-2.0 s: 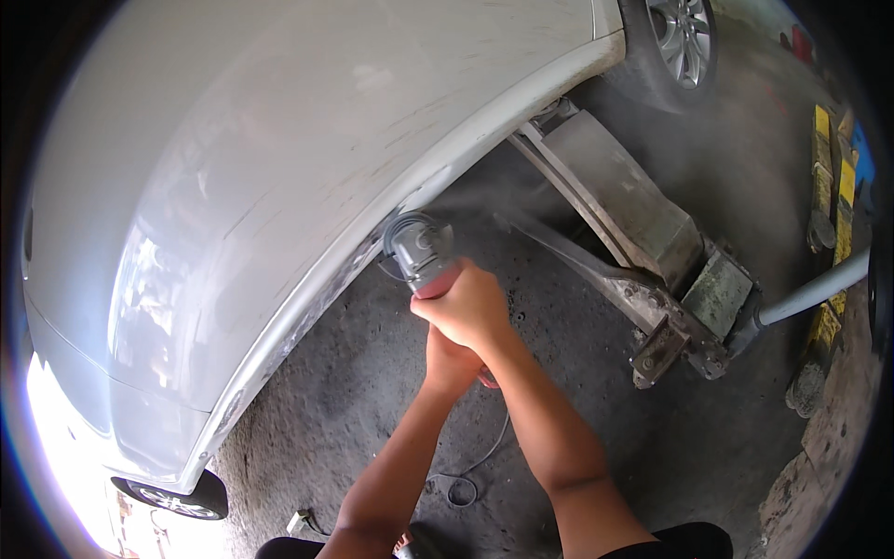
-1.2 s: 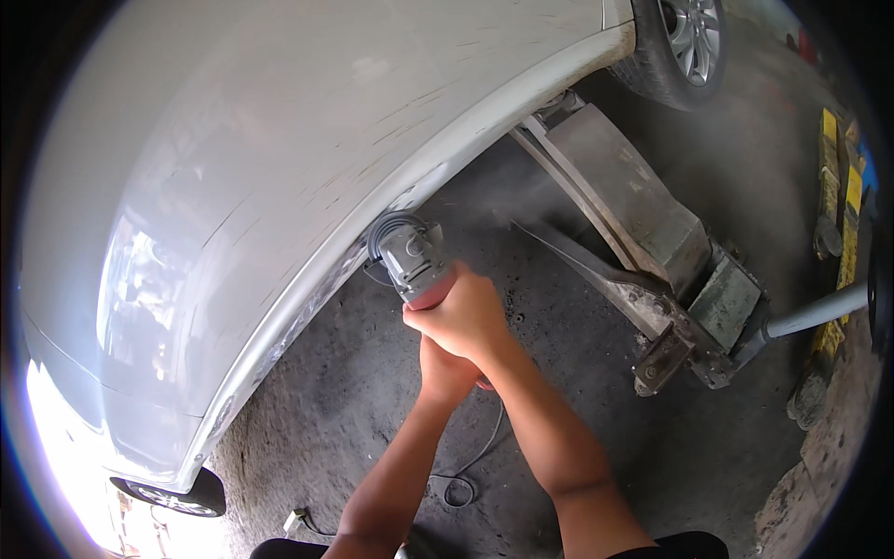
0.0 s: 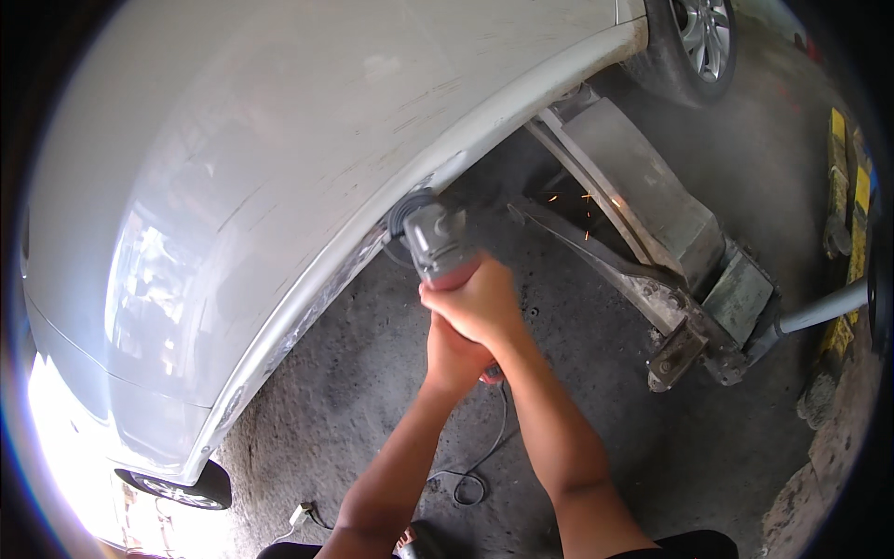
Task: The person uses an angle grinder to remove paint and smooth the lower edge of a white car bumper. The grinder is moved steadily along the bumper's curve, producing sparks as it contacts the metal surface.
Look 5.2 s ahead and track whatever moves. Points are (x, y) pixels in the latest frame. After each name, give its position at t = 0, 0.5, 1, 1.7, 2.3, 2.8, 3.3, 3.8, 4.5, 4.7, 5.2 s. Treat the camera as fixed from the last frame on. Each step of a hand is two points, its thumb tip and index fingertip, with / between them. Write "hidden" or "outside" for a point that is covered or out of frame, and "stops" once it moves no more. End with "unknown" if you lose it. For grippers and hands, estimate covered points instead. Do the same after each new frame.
red and gray angle grinder: (450, 271) (449, 264) (438, 279) (424, 291) (399, 319) (407, 309) (454, 265) (460, 253) (448, 254) (487, 228) (487, 223)
left hand: (510, 329)/(483, 291) (514, 330)/(499, 289) (503, 338)/(485, 302) (489, 339)/(458, 303) (469, 354)/(440, 322) (468, 352)/(424, 320) (506, 327)/(471, 282) (514, 319)/(497, 276) (520, 318)/(504, 274) (545, 313)/(528, 261) (546, 315)/(537, 270)
right hand: (424, 288)/(452, 265) (431, 285)/(469, 265) (413, 300)/(450, 278) (401, 317)/(426, 292) (385, 344)/(412, 315) (385, 335)/(405, 314) (425, 282)/(452, 265) (439, 273)/(477, 255) (429, 276)/(470, 257) (463, 248)/(501, 239) (466, 246)/(504, 236)

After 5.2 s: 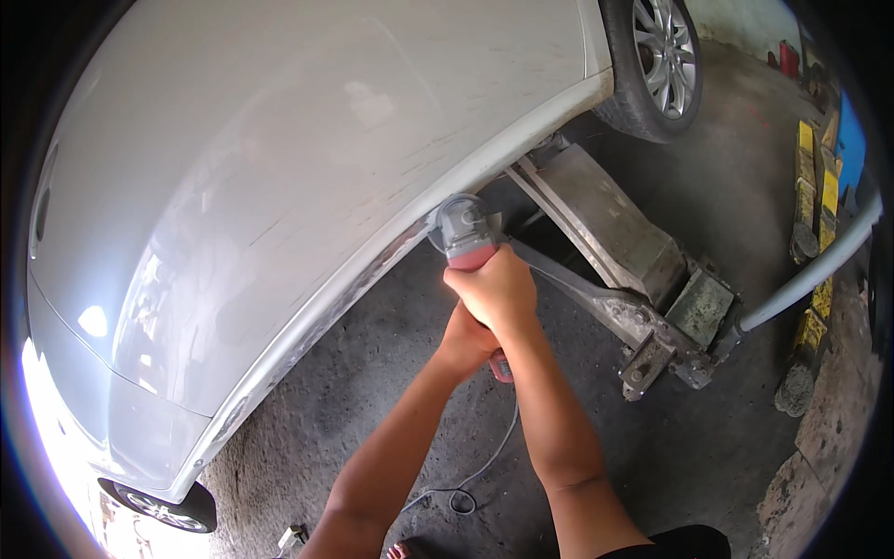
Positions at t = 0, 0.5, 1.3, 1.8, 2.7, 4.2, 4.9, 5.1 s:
red and gray angle grinder: (472, 254) (467, 258) (462, 272) (451, 286) (447, 286) (468, 272) (460, 280) (425, 328)
left hand: (523, 328)/(514, 292) (524, 330)/(513, 294) (517, 334)/(492, 299) (511, 342)/(483, 306) (507, 341)/(486, 306) (511, 335)/(486, 294) (506, 340)/(471, 306) (480, 377)/(443, 349)
right hand: (455, 273)/(486, 266) (448, 277)/(484, 268) (439, 290)/(468, 277) (431, 304)/(458, 289) (431, 304)/(461, 288) (444, 283)/(469, 271) (434, 294)/(458, 281) (405, 340)/(426, 334)

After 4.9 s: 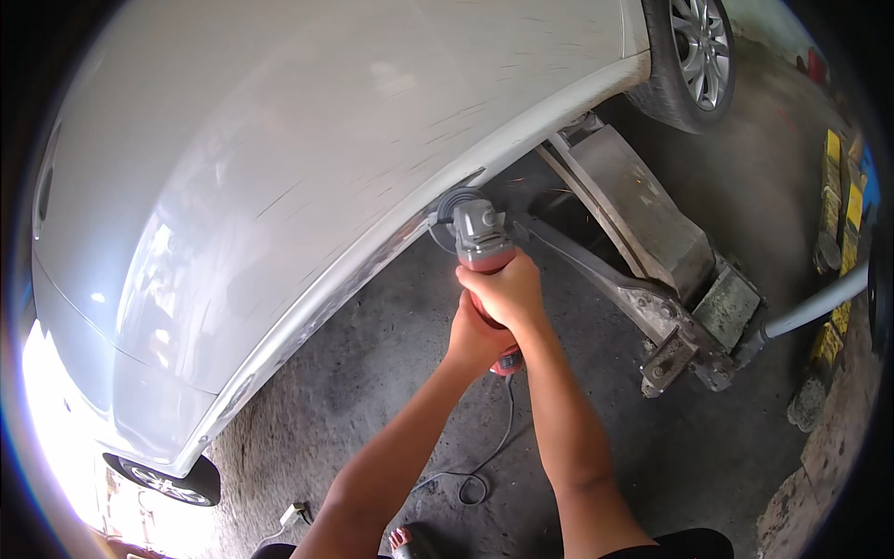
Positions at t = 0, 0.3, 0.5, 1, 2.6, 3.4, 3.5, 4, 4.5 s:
red and gray angle grinder: (486, 257) (446, 306) (423, 371) (393, 398) (406, 408) (376, 349) (372, 348) (374, 339) (372, 340)
left hand: (530, 324)/(496, 286) (500, 362)/(463, 329) (457, 431)/(423, 403) (426, 463)/(393, 437) (417, 467)/(386, 446) (421, 411)/(411, 379) (419, 410)/(408, 378) (423, 403)/(409, 368) (421, 402)/(411, 374)
right hand: (459, 271)/(484, 259) (425, 318)/(446, 312) (396, 378)/(409, 373) (369, 403)/(384, 400) (397, 400)/(394, 401) (352, 366)/(383, 354) (350, 365)/(380, 352) (355, 357)/(388, 342) (353, 359)/(384, 345)

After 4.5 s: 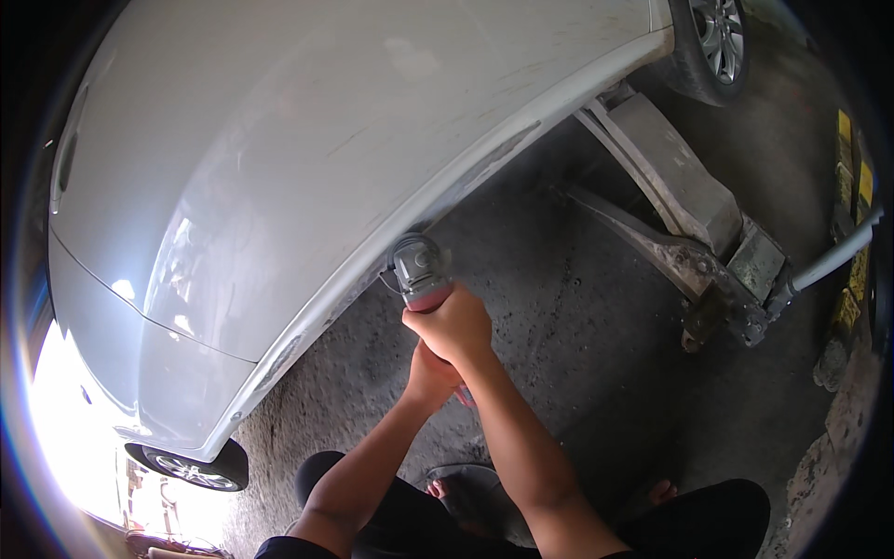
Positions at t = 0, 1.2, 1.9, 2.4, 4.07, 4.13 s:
red and gray angle grinder: (427, 295) (432, 290) (428, 295) (429, 294) (453, 377) (450, 377)
left hand: (478, 357)/(466, 329) (483, 355)/(467, 325) (484, 356)/(469, 325) (484, 352)/(469, 320) (472, 442)/(437, 427) (469, 438)/(434, 424)
right hand: (410, 313)/(439, 301) (413, 308)/(440, 299) (413, 316)/(440, 304) (414, 311)/(443, 298) (442, 371)/(446, 380) (438, 368)/(443, 378)

